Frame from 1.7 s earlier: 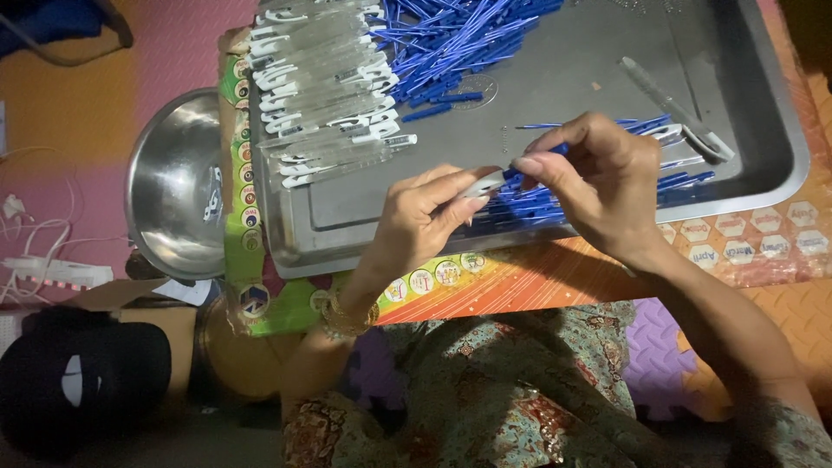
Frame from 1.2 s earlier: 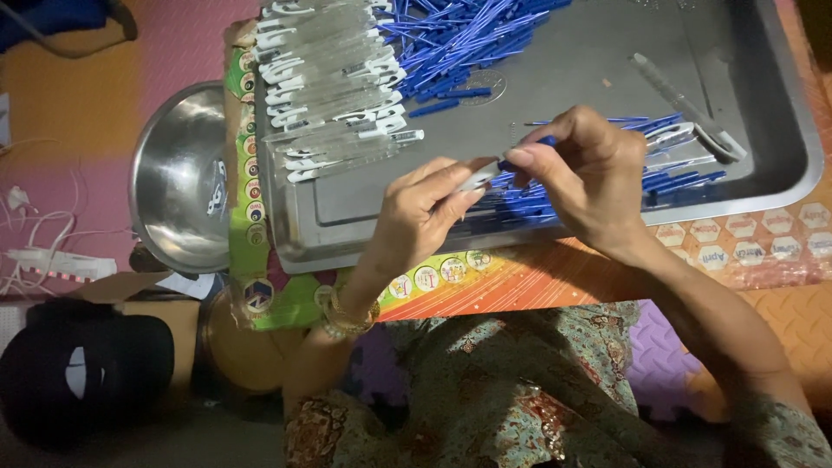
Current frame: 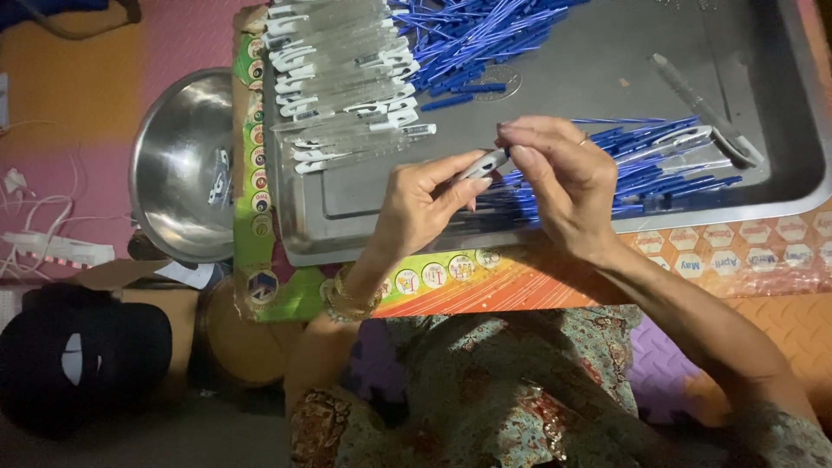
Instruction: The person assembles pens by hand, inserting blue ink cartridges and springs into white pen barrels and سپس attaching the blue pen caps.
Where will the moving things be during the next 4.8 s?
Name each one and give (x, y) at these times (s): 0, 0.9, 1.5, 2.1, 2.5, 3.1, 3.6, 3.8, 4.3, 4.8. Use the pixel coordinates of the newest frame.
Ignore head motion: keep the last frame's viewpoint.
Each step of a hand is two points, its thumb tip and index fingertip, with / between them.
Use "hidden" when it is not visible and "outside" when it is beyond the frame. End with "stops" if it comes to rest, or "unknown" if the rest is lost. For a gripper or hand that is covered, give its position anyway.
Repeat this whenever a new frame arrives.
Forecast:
clear pen barrel with white clip: (473, 173) (474, 174) (472, 181) (477, 179) (361, 162) hidden hidden hidden hidden hidden
blue ink cartridge: hidden hidden hidden hidden hidden (577, 126) (669, 91) (659, 121) (652, 133) (645, 146)
small metal spring: hidden hidden hidden hidden hidden hidden hidden hidden (546, 149) (578, 157)
left hand: (483, 182)/(490, 159) (486, 182)/(494, 156) (482, 196)/(499, 185) (472, 183)/(491, 166) (354, 169)/(368, 158) (203, 159)/(162, 142) (487, 130)/(534, 129) (516, 146)/(516, 139) (534, 154)/(547, 140) (561, 167)/(574, 150)
right hand: (518, 153)/(500, 133) (506, 156)/(508, 146) (509, 165)/(500, 153) (509, 168)/(508, 147) (531, 158)/(528, 113) (605, 124)/(605, 120) (666, 94)/(657, 70) (647, 128)/(643, 103) (622, 141)/(627, 130) (602, 154)/(604, 146)

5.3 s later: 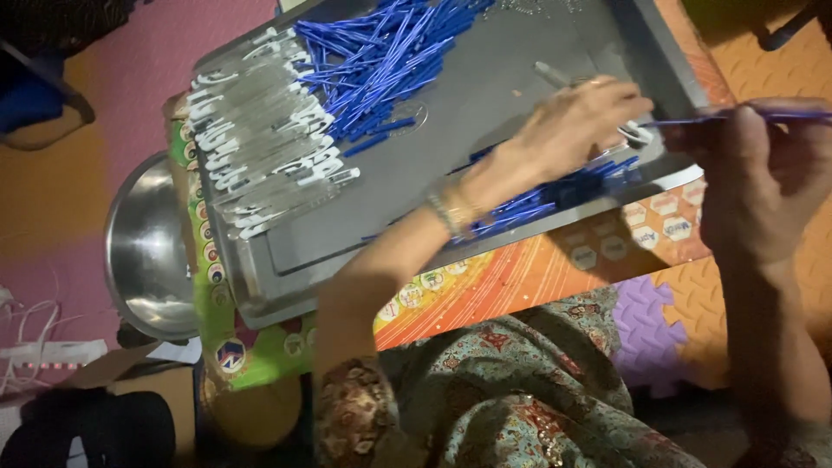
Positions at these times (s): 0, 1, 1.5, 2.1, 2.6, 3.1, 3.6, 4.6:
clear pen barrel with white clip: (572, 91) (549, 135) (402, 142) (397, 175) (398, 188) (395, 193) (398, 198) (383, 206)
blue ink cartridge: (754, 117) (678, 113) hidden hidden hidden hidden hidden hidden
blue pen plunger cap: hidden hidden hidden (475, 105) (464, 144) (454, 161) (446, 166) (425, 191)
left hand: (601, 127)/(646, 107) (562, 144)/(581, 113) (403, 130)/(415, 95) (415, 176)/(423, 142) (419, 189)/(426, 158) (414, 193)/(425, 166) (415, 203)/(424, 177) (405, 212)/(412, 185)
right hand: (736, 110)/(746, 114) (621, 112)/(624, 114) (495, 143)/(479, 131) (470, 107)/(482, 84) (446, 152)/(457, 143) (438, 174)/(436, 160) (449, 169)/(447, 151) (433, 198)/(419, 171)

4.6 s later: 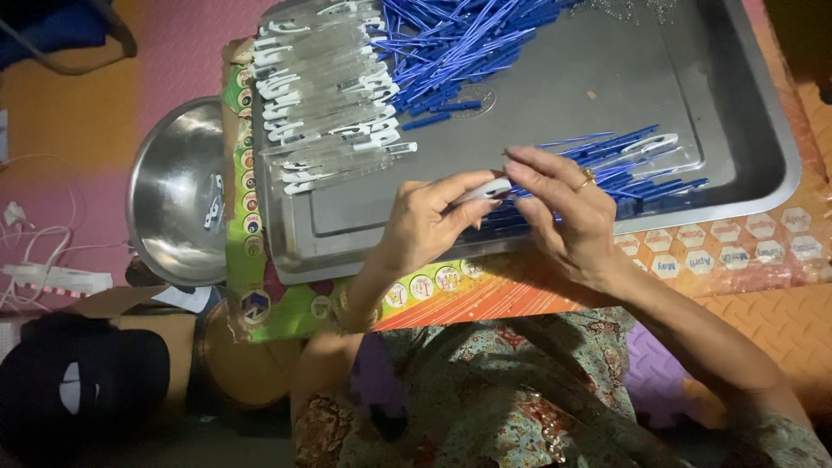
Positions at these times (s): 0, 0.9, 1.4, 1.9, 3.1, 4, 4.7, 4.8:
clear pen barrel with white clip: (632, 149) (632, 149) (632, 149) (632, 149) (632, 149) (632, 149) (677, 150) (683, 151)
blue ink cartridge: hidden hidden (737, 105) (708, 160) (597, 200) (798, 148) (829, 152) outside
small metal spring: hidden hidden hidden hidden (530, 213) (704, 142) (731, 144) (747, 145)
left hand: (486, 205)/(499, 178) (228, 239)/(194, 221) (422, 182)/(434, 175) (489, 199)/(496, 197) (522, 218)/(537, 195) (615, 146)/(620, 122) (614, 154)/(622, 155) (616, 156)/(624, 162)
right hand: (521, 196)/(512, 165) (571, 128)/(561, 122) (738, 76)/(744, 55) (682, 167)/(687, 141) (534, 218)/(537, 208) (722, 136)/(703, 141) (779, 139)/(767, 143) (796, 140)/(782, 143)

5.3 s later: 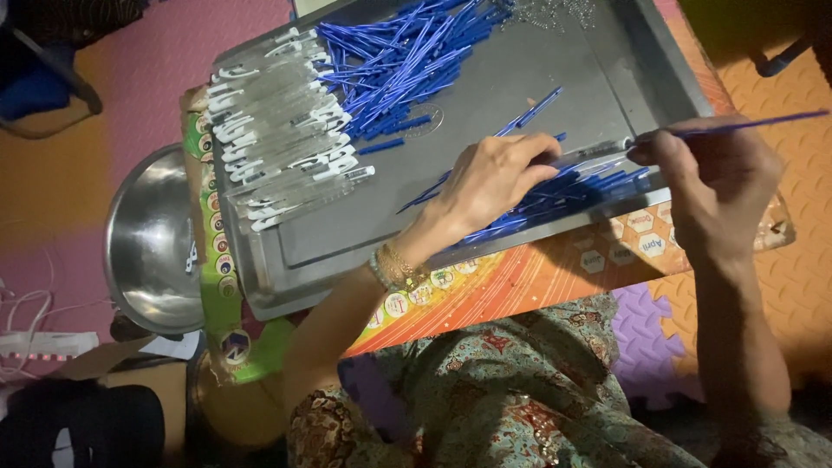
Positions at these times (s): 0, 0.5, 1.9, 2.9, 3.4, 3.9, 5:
clear pen barrel with white clip: (582, 156) (399, 119) (391, 175) (405, 196) (410, 200) (410, 200) (425, 202)
blue pen plunger cap: hidden hidden (543, 122) (464, 157) (465, 166) (459, 166) (461, 176)
left hand: (556, 173)/(554, 156) (409, 149)/(403, 125) (404, 187)/(402, 160) (420, 207)/(426, 170) (426, 211)/(435, 174) (421, 209)/(438, 172) (428, 213)/(446, 177)
right hand: (654, 133)/(655, 134) (524, 78)/(517, 48) (561, 128)/(564, 120) (459, 162)/(456, 160) (451, 182)/(449, 166) (457, 179)/(457, 144) (480, 169)/(472, 150)

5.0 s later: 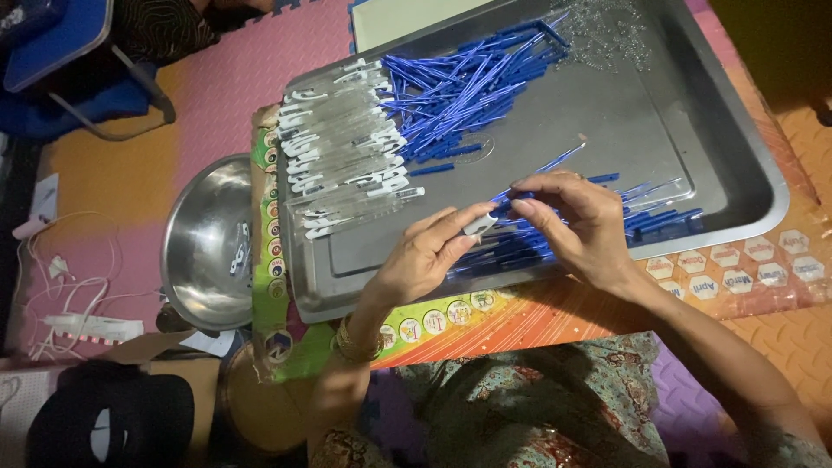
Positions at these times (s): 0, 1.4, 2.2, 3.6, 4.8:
clear pen barrel with white clip: (471, 230) (463, 225) (462, 225) (476, 219) (463, 214)
blue pen plunger cap: (504, 208) (547, 181) (533, 181) (513, 193) (563, 149)
left hand: (469, 240)/(489, 208) (470, 239)/(478, 213) (465, 236)/(475, 207) (463, 227)/(481, 206) (465, 224)/(482, 189)
right hand: (523, 203)/(517, 184) (547, 168)/(543, 172) (548, 179)/(540, 163) (513, 191)/(514, 184) (578, 141)/(576, 141)

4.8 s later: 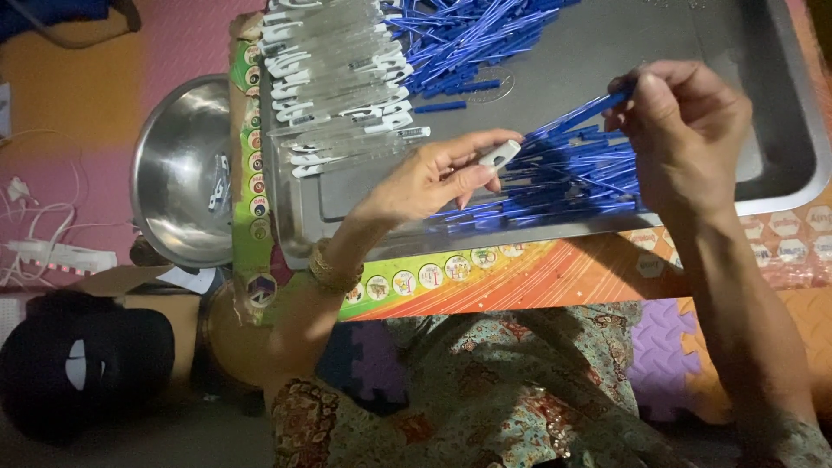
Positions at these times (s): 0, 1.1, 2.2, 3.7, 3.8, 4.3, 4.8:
clear pen barrel with white clip: (484, 164) (494, 181) (476, 190) (156, 176) (164, 200) (423, 204) (427, 203)
blue pen plunger cap: (616, 94) (585, 137) (519, 170) (139, 129) (188, 136) (446, 174) (449, 173)
left hand: (485, 175)/(509, 135) (495, 195)/(522, 158) (485, 202)/(504, 167) (166, 164)/(176, 154) (175, 185)/(182, 186) (418, 209)/(437, 200) (425, 201)/(450, 195)
right hand: (639, 85)/(634, 84) (603, 138)/(597, 130) (526, 192)/(523, 167) (606, 148)/(604, 122) (592, 165)/(592, 135) (462, 206)/(446, 170) (464, 201)/(449, 162)

